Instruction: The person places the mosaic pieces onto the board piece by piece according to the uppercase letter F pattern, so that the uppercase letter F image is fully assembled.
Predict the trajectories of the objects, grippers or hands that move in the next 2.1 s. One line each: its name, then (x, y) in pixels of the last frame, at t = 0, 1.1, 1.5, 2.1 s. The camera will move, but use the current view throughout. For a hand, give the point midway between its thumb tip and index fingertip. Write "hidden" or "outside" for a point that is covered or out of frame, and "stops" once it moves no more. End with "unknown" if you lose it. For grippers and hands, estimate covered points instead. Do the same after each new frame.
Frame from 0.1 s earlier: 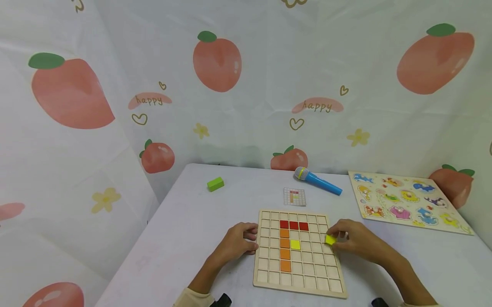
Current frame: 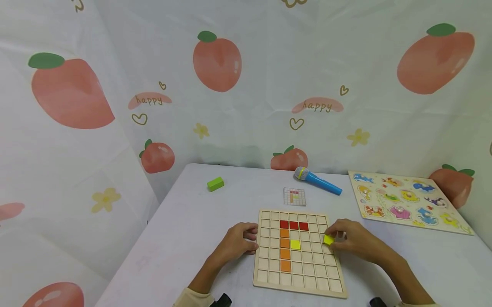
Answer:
yellow square mosaic tile: (328, 240) (307, 243) (306, 245) hidden
right hand: (325, 245) (303, 248) (302, 249) unknown

